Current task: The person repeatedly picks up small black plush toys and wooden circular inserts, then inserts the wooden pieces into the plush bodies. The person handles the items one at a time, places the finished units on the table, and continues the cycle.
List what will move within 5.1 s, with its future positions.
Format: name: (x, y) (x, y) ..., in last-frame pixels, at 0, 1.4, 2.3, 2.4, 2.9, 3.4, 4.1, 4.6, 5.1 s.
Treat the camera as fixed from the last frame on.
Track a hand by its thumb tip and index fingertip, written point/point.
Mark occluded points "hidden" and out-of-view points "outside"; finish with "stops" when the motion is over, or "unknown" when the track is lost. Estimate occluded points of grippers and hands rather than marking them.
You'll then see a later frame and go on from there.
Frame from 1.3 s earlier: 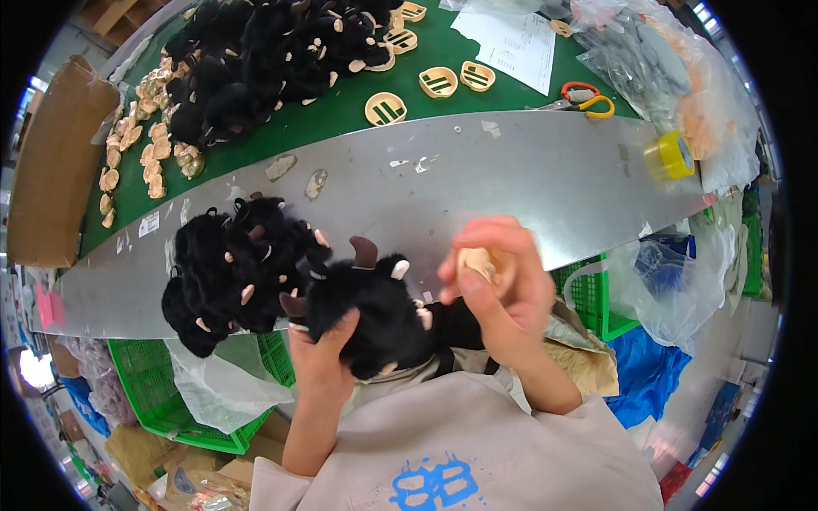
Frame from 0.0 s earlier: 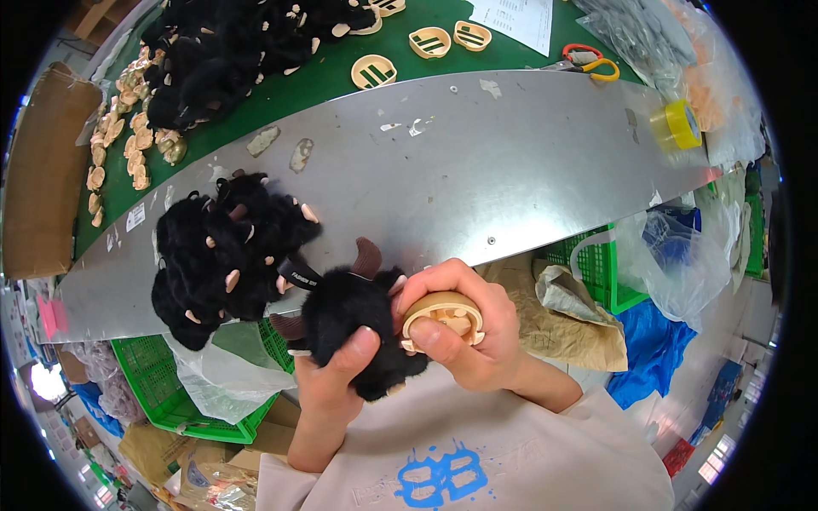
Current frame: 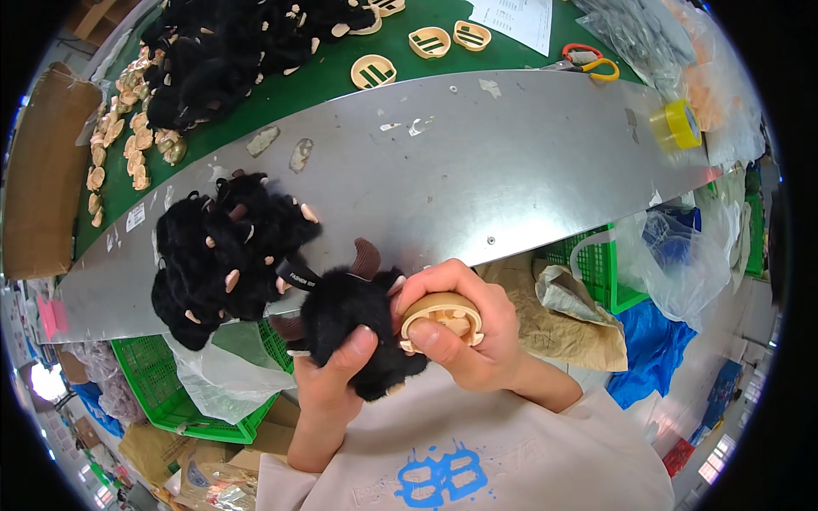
black horned plush toy: (354, 324) (369, 300) (386, 312) (388, 311) (396, 313) (368, 293) (373, 304) (376, 294) (386, 314)
gold domed face insert: (441, 319) (411, 309) (436, 273) (438, 269) (430, 262) (407, 285) (413, 296) (411, 296) (419, 331)
left hand: (368, 336)/(366, 288) (362, 303)/(364, 269) (370, 326)/(388, 268) (375, 334)/(390, 271) (398, 341)/(396, 317) (382, 299)/(366, 271) (378, 304)/(363, 286) (395, 309)/(366, 292) (393, 330)/(379, 299)
right hand: (412, 330)/(403, 299) (386, 335)/(379, 278) (396, 294)/(405, 253) (403, 290)/(408, 249) (398, 276)/(401, 252) (406, 296)/(399, 250) (394, 301)/(402, 253) (428, 295)/(420, 236) (452, 334)/(387, 288)

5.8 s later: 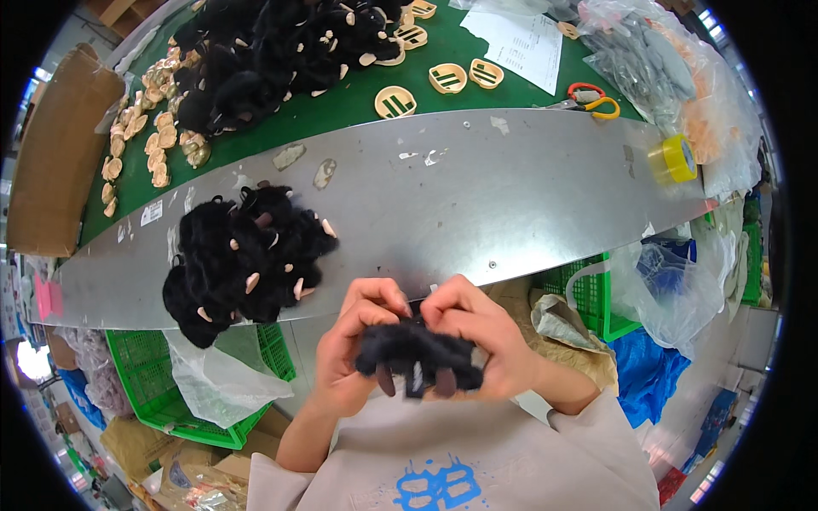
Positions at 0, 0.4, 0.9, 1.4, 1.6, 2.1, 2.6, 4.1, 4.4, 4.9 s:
black horned plush toy: (415, 351) (441, 411) (438, 377) (432, 345) (422, 312) (408, 339) (408, 349) (419, 310) (416, 332) (418, 335)
left hand: (402, 356)/(399, 334) (434, 414)/(418, 382) (435, 392)/(397, 358) (433, 347)/(403, 323) (424, 317)/(393, 305) (416, 344)/(375, 344) (419, 357)/(380, 346) (390, 332)/(380, 321) (394, 325)/(384, 320) (414, 334)/(395, 336)
right hand: (429, 386)/(436, 351) (450, 422)/(463, 409) (443, 409)/(461, 375) (432, 354)/(447, 340) (420, 319)/(433, 305) (421, 355)/(422, 323) (430, 382)/(425, 346) (419, 337)/(410, 266) (426, 324)/(401, 269) (417, 353)/(399, 288)

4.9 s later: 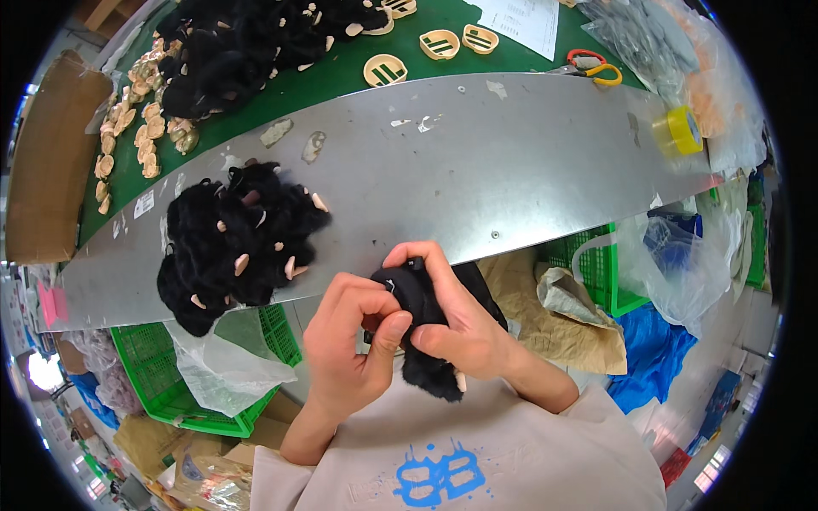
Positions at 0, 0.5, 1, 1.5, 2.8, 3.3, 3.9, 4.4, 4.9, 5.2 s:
black horned plush toy: (417, 313) (420, 316) (419, 315) (413, 321) (347, 305) (348, 292) (359, 289) (382, 295) (386, 329) (396, 338)
round beige slotted insert: (385, 72) (385, 72) (385, 72) (385, 72) (385, 72) (409, 63) (407, 48) (334, 248) (337, 328) (349, 343)
left hand: (412, 312)/(392, 314) (409, 316)/(387, 318) (397, 309)/(382, 298) (409, 329)/(397, 281) (313, 329)/(299, 304) (312, 318)/(304, 288) (325, 311)/(317, 287) (344, 315)/(338, 288) (355, 324)/(348, 288) (360, 344)/(355, 307)
right hand: (416, 332)/(395, 262) (409, 327)/(408, 291) (414, 328)/(409, 293) (411, 329)/(387, 296) (391, 68)/(385, 66) (414, 78)/(413, 71) (405, 66)/(393, 33) (368, 269)/(321, 256) (321, 302)/(304, 294) (332, 323)/(318, 301)

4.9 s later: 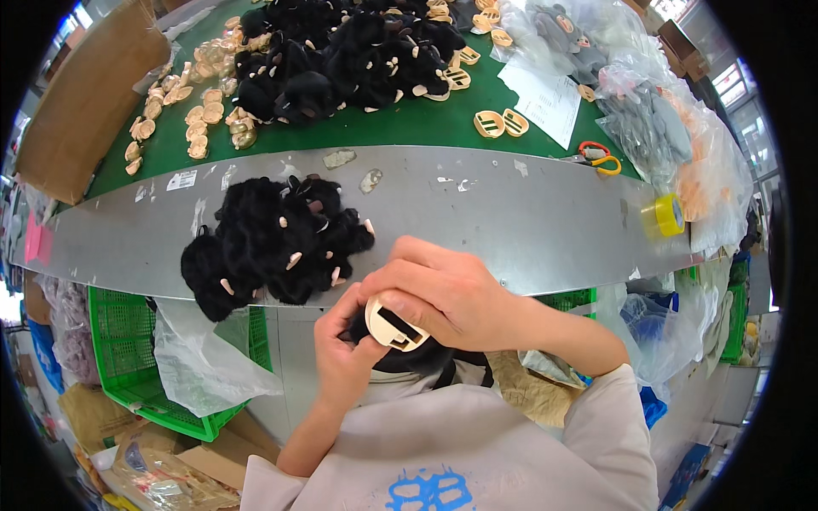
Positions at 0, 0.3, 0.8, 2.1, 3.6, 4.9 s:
black horned plush toy: (403, 347) (410, 357) (383, 338) (405, 291) (207, 239) (207, 239)
round beige slotted insert: (395, 322) (403, 336) (430, 332) hidden hidden hidden
left hand: (392, 330)/(389, 301) (393, 348)/(393, 317) (419, 335)/(361, 304) (416, 293)/(403, 296) (184, 177)/(183, 173) (365, 71)/(348, 45)
right hand: (388, 297)/(370, 290) (391, 317)/(378, 299) (396, 275)/(412, 308) (440, 260)/(421, 262) (496, 256)/(491, 253) (526, 249)/(527, 240)

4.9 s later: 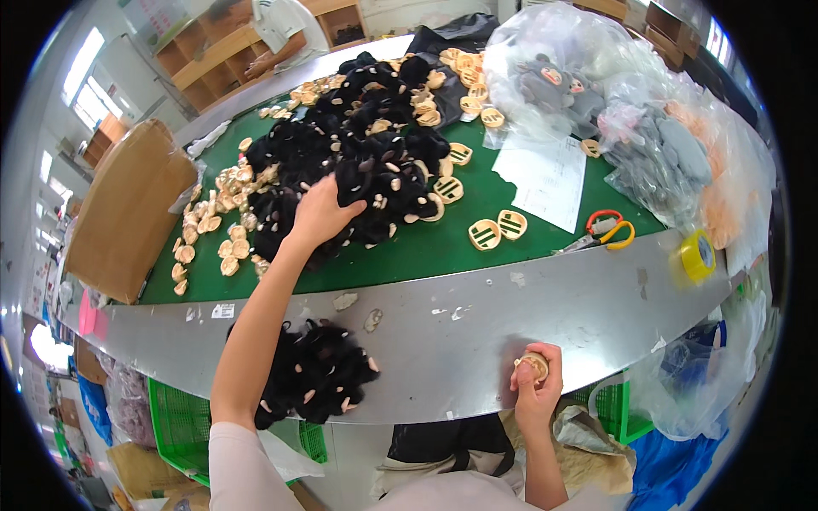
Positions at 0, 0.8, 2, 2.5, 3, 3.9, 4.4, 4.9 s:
black horned plush toy: (351, 183) (420, 380) (398, 426) (393, 435) (409, 449) (381, 430) stops
gold domed face insert: (532, 368) (474, 389) (443, 432) (446, 434) (436, 416) (443, 443) (438, 440) (431, 431)
left hand: (363, 205)/(344, 179) (422, 398)/(418, 361) (390, 428)/(392, 383) (390, 444)/(395, 401) (411, 459)/(395, 426) (389, 433)/(376, 396) (395, 435)/(381, 404) (395, 434)/(382, 412)
right hand: (525, 361)/(528, 350) (451, 394)/(457, 374) (409, 431)/(420, 430) (413, 432)/(428, 431) (416, 413)/(425, 408) (431, 443)/(427, 420) (423, 438)/(419, 420) (413, 424)/(425, 408)

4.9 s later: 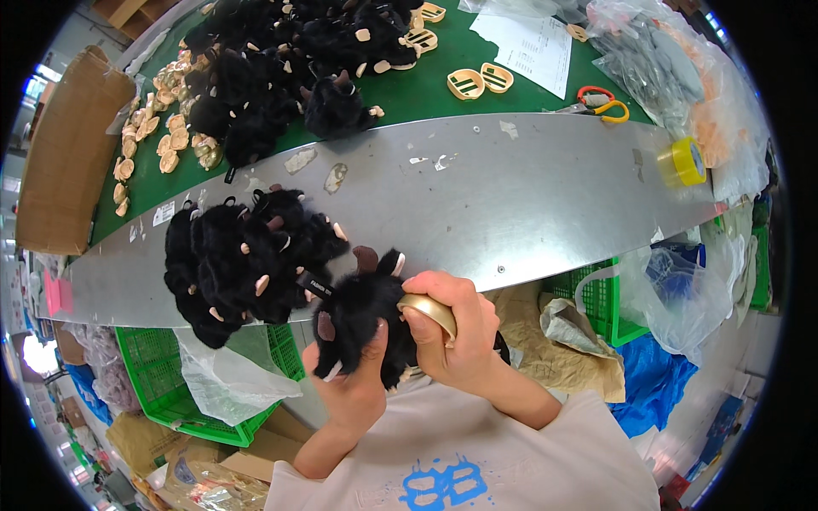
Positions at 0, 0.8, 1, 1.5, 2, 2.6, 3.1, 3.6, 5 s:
black horned plush toy: (364, 322) (370, 320) (391, 332) (407, 339) (405, 339) (409, 341) (393, 319) (396, 316) (391, 330)
gold domed face insert: (428, 316) (411, 317) (436, 331) (445, 310) (442, 308) (445, 314) (435, 326) (440, 315) (422, 335)
left hand: (378, 328)/(356, 298) (383, 329)/(378, 307) (389, 331)/(397, 316) (394, 346)/(410, 312) (387, 354)/(401, 300) (399, 369)/(408, 318) (405, 326)/(395, 298) (394, 331)/(395, 296) (398, 343)/(385, 315)
right hand: (403, 308)/(416, 282) (391, 350)/(388, 289) (404, 341)/(411, 300) (418, 326)/(420, 289) (415, 326)/(416, 285) (414, 329)/(419, 289) (427, 330)/(420, 288) (432, 326)/(423, 277) (441, 345)/(397, 300)

